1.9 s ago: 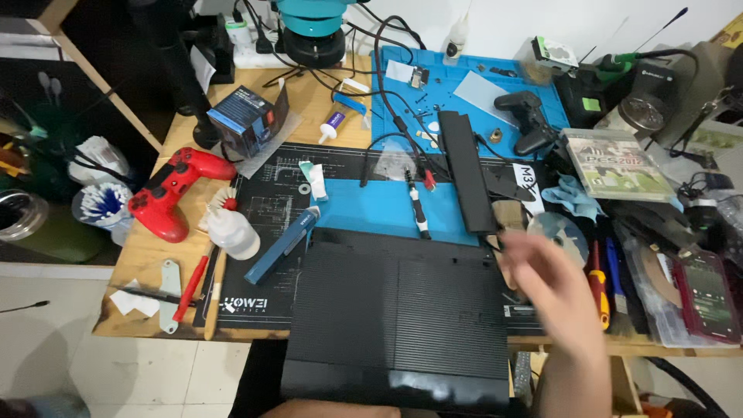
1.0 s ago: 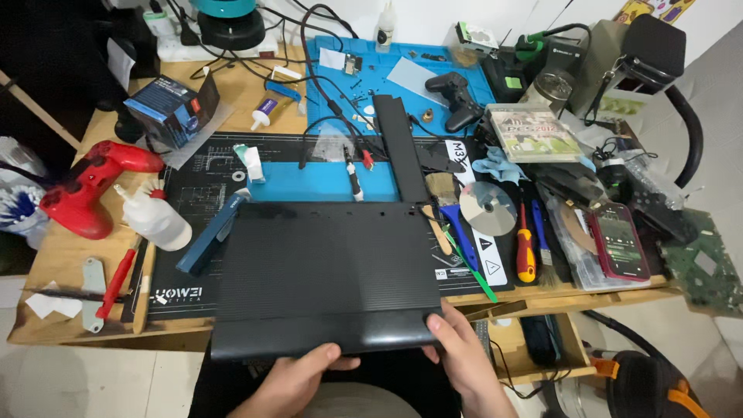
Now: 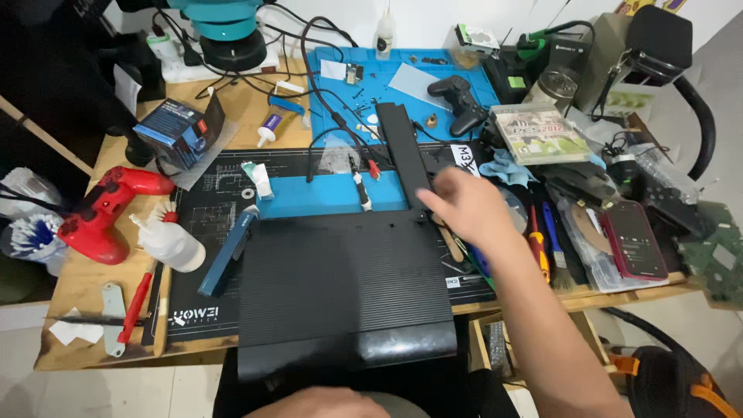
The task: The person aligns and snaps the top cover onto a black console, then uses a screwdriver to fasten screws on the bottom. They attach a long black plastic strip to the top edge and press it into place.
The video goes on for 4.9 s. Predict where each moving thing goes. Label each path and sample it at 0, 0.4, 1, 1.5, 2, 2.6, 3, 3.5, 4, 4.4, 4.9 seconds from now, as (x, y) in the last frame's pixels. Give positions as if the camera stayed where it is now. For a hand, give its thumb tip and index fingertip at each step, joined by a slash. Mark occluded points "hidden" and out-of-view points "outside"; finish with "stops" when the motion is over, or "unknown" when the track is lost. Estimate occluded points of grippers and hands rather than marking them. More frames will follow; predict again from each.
long glossy black plastic cover strip: (404, 157) (408, 150) (437, 130) (348, 232) (323, 261) (334, 247) (322, 242) (325, 242) (339, 238) (334, 235) (314, 247)
left hand: outside (360, 406)/(378, 391) (322, 384)/(327, 342) (339, 282)/(337, 249) (324, 268)/(337, 250) (314, 272)/(317, 277) (297, 267)/(305, 270) (299, 261)/(306, 264) (304, 261)/(320, 263) (302, 260)/(319, 261) (321, 230)/(330, 231)
right hand: (421, 193)/(437, 191) (398, 176)/(423, 165) (459, 164)/(442, 167) (411, 278)/(387, 277) (405, 302)/(382, 265) (405, 293)/(414, 232) (419, 280)/(428, 232) (427, 274)/(446, 242) (432, 259)/(470, 205) (436, 247)/(463, 200) (389, 302)/(380, 297)

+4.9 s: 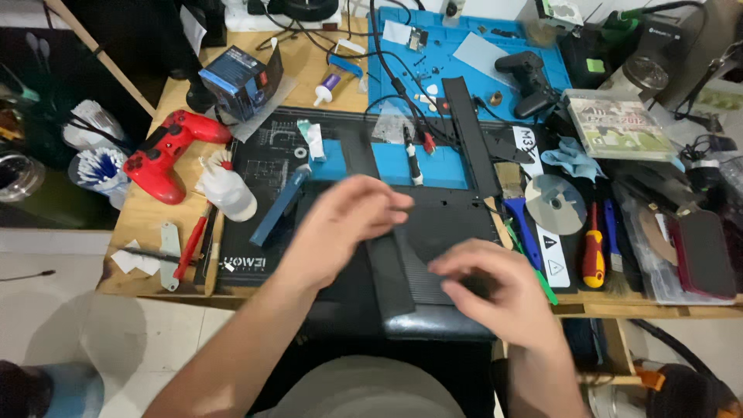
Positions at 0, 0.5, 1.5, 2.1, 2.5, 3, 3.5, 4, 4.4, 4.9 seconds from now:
long glossy black plastic cover strip: (376, 215) (375, 219) (403, 176) (394, 185) (394, 198) (394, 192) (385, 187) (386, 191) (393, 189) (405, 207)
left hand: (383, 198)/(392, 201) (387, 302)/(390, 290) (312, 170)/(306, 167) (303, 180)/(299, 165) (306, 181)/(292, 215) (308, 183)/(305, 182) (302, 181)/(296, 171) (301, 187)/(303, 166) (301, 188)/(300, 165) (293, 206)/(280, 198)
right hand: (444, 281)/(436, 274) (450, 273)/(444, 253) (495, 176)/(511, 147) (467, 206)/(477, 166) (482, 203)/(473, 197) (464, 210)/(464, 179) (454, 204)/(455, 172) (457, 186)/(451, 175) (484, 195)/(484, 177) (515, 219)/(534, 211)

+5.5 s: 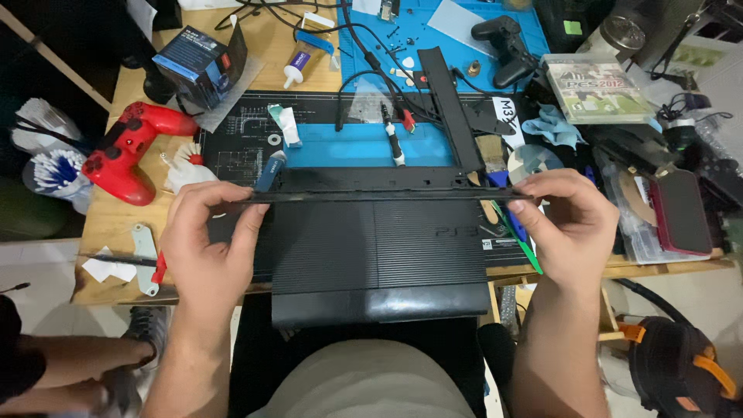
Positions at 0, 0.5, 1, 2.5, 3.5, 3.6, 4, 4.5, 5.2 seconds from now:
long glossy black plastic cover strip: (383, 196) (384, 197) (384, 200) (388, 190) (373, 177) (372, 177) (369, 173) stops
left hand: (258, 200)/(243, 196) (256, 198)/(242, 195) (253, 200)/(239, 196) (268, 205)/(228, 191) (280, 173)/(283, 159) (282, 171)/(287, 158) (280, 165)/(288, 156) (291, 180)/(296, 163) (280, 181)/(288, 162)
right hand: (511, 201)/(525, 193) (511, 204)/(525, 196) (513, 212)/(533, 200) (512, 190)/(553, 161) (460, 183)/(468, 167) (457, 181)/(466, 166) (432, 178)/(429, 162) (426, 174)/(419, 160) (398, 185)/(391, 163)

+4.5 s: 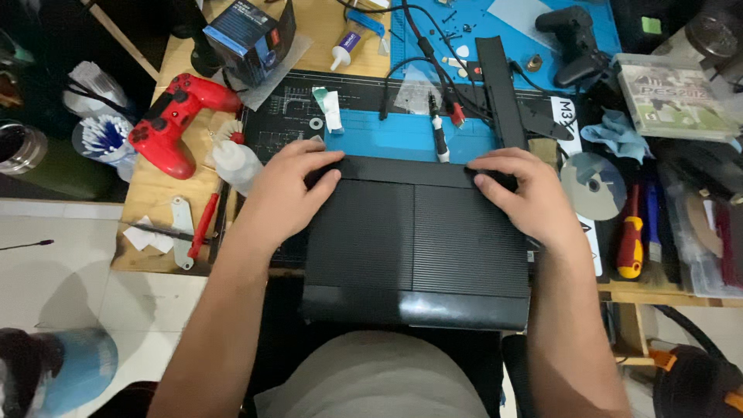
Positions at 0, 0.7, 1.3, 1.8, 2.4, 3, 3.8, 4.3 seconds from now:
left hand: (335, 170)/(340, 153) (323, 170)/(332, 151) (313, 146)/(324, 139) (301, 149)/(314, 131) (309, 151)/(323, 146) (311, 163)/(327, 146) (329, 169)/(333, 151) (347, 171)/(376, 169)
right hand: (476, 177)/(470, 162) (445, 187)/(439, 162) (437, 167)/(429, 159) (440, 168)/(432, 158) (438, 179)/(431, 162) stops

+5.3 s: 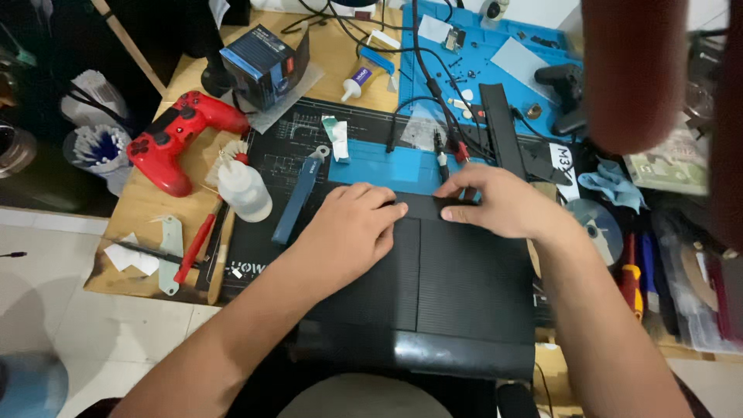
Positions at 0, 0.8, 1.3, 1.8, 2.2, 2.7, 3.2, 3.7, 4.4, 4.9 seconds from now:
left hand: (388, 225)/(402, 217) (458, 272)/(429, 219) (465, 269)/(441, 222) (463, 267)/(446, 217) (400, 240)/(356, 188) (383, 242)/(338, 188) (381, 239)/(344, 189) (381, 238)/(359, 192) (451, 249)/(453, 213) (450, 251)/(452, 213)
right hand: (442, 212)/(438, 196) (503, 215)/(496, 202) (503, 218)/(492, 206) (473, 246)/(484, 204) (472, 244)/(483, 210) (474, 240)/(483, 207) (480, 229)/(486, 205) (499, 229)/(503, 206) (509, 248)/(504, 213) (498, 241)/(510, 207)

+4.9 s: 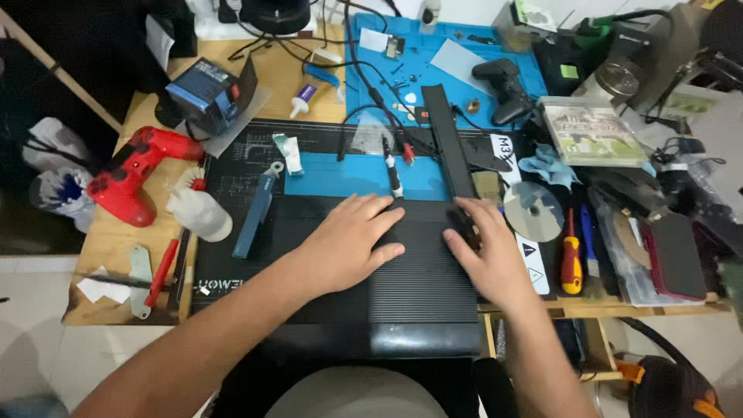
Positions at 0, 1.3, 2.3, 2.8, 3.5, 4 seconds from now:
black PS3 console: (371, 276) (371, 276) (371, 273) (372, 274) (373, 283) (382, 301)
long glossy black plastic cover strip: (371, 210) (375, 215) (371, 210) (375, 218) (380, 253) (385, 314)
left hand: (399, 247)/(401, 212) (361, 248)/(349, 218) (350, 201)/(337, 205) (352, 209)/(335, 210) (349, 251)/(328, 246) (394, 323)/(376, 290)
right hand: (443, 232)/(453, 200) (403, 268)/(415, 217) (384, 205)/(391, 201) (393, 209)/(399, 206) (447, 251)/(442, 231) (443, 305)/(450, 265)

